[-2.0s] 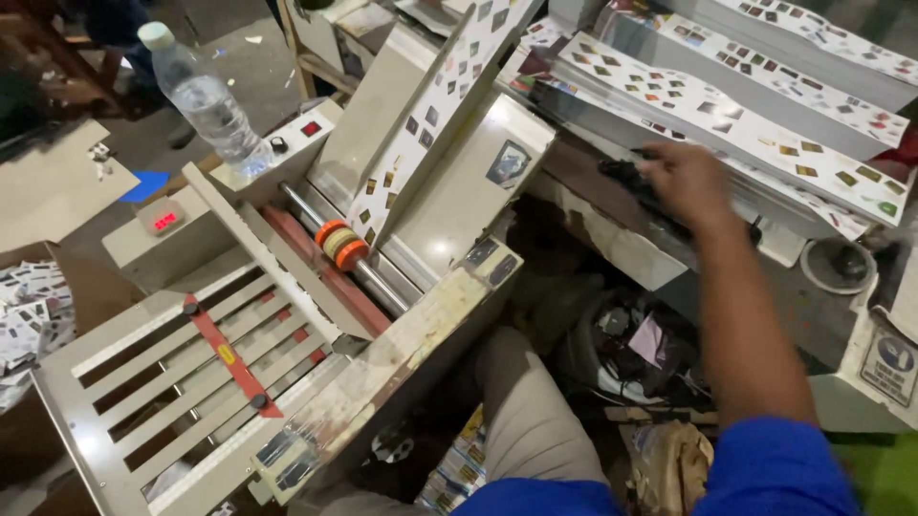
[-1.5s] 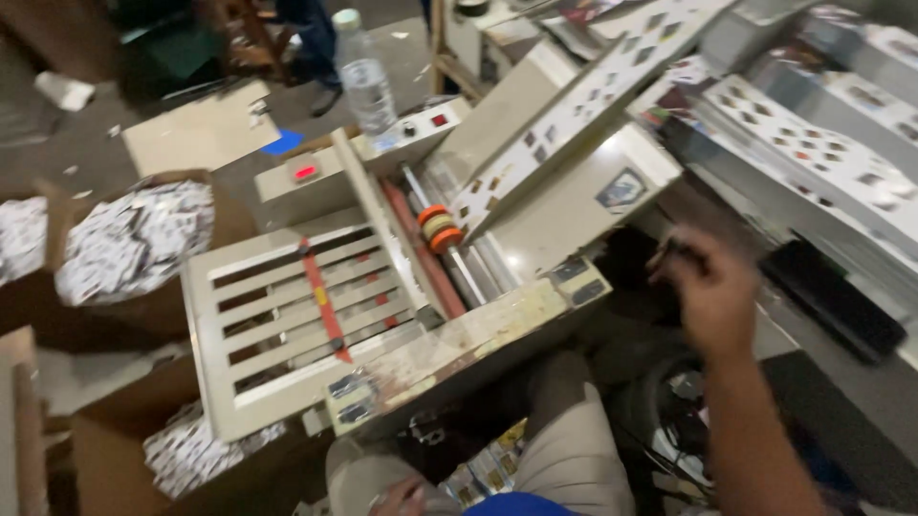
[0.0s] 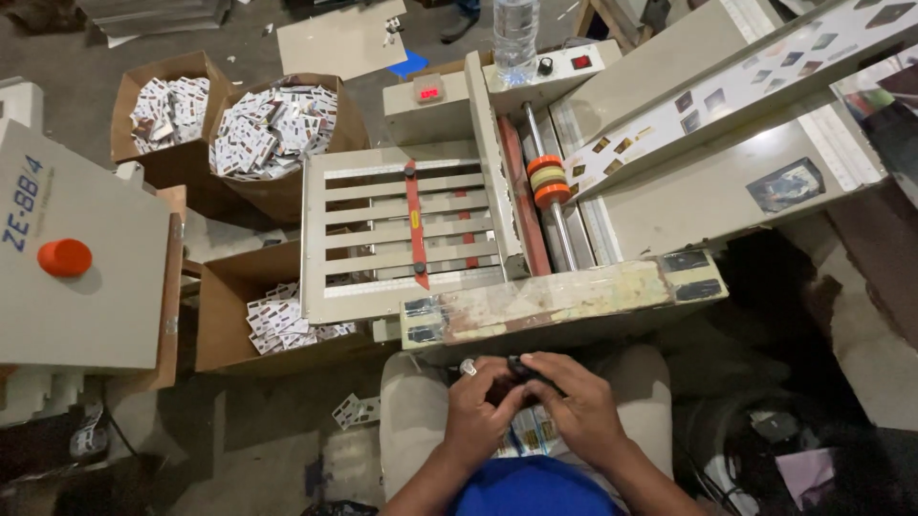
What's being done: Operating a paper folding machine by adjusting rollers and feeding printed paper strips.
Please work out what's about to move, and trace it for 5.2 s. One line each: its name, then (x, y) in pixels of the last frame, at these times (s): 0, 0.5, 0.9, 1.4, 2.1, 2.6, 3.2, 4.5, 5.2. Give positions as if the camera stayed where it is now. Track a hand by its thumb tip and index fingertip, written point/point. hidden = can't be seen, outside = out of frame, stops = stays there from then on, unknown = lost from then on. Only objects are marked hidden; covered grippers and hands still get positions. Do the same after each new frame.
small black rubber piece: (519, 368) (532, 384) (529, 381) (565, 154) (567, 174) (567, 175) (566, 176) (568, 174) (573, 158)
left hand: (526, 393)/(515, 371) (517, 406)/(507, 352) (512, 401)/(496, 363) (446, 481)/(434, 452) (438, 461)/(435, 459) (437, 465)/(435, 463) (436, 466)/(435, 465) (446, 480)/(434, 461) (440, 468)/(436, 464)
right hand: (536, 390)/(528, 363) (529, 398)/(530, 375) (533, 389)/(525, 363) (565, 163)/(556, 144) (563, 180)/(561, 171) (566, 182)/(562, 172) (568, 186)/(563, 171) (564, 181)/(564, 168) (571, 165)/(567, 154)

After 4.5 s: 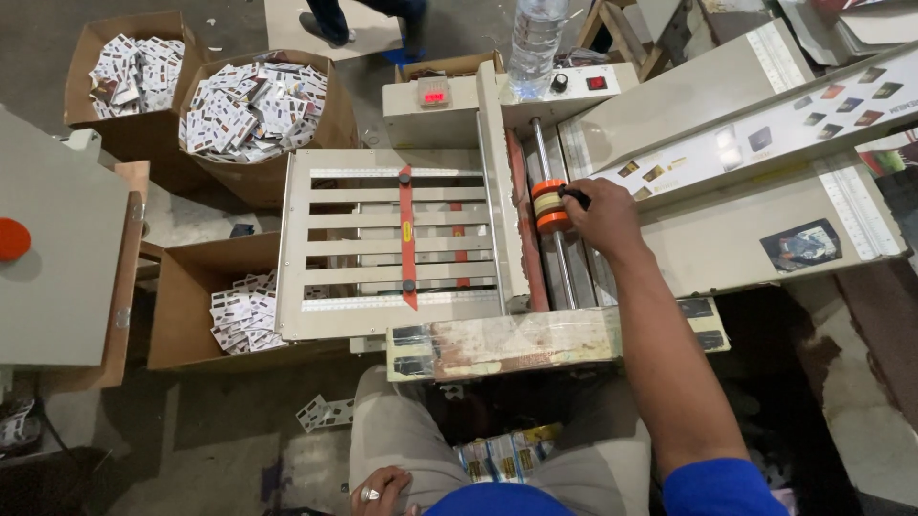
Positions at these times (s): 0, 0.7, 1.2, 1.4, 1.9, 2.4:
small black rubber piece: (575, 195) (583, 180) (581, 183) (582, 177) (577, 191) (575, 197)
left hand: (419, 501)/(408, 479) (413, 486)/(409, 481) (410, 478)/(410, 478) (412, 478)/(410, 478) (419, 493)/(411, 478) (422, 499)/(411, 478)
right hand: (570, 203)/(571, 188) (580, 187)/(576, 175) (571, 195)/(571, 167) (579, 186)/(576, 169) (575, 202)/(573, 187) (574, 209)/(567, 193)

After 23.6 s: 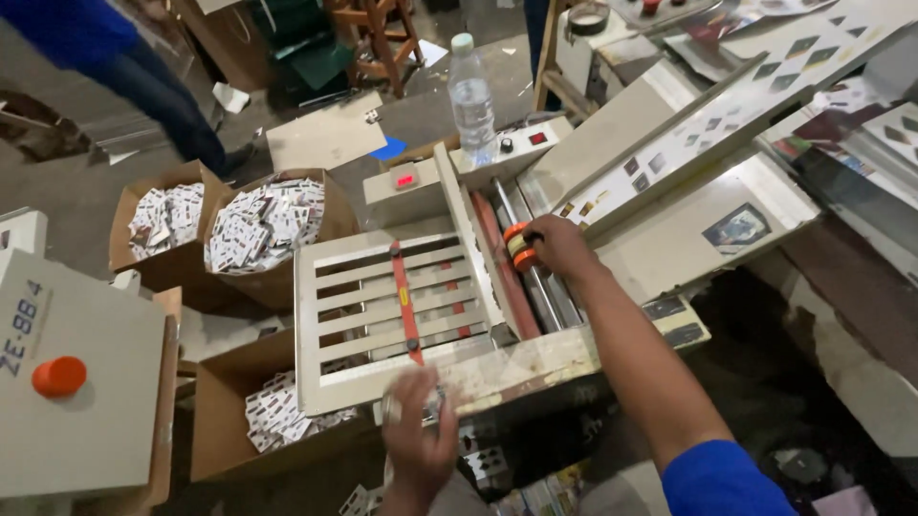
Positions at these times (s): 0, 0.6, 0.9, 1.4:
left hand: (447, 385)/(436, 357) (444, 194)/(435, 189) (445, 195)/(439, 194) (458, 192)/(444, 193)

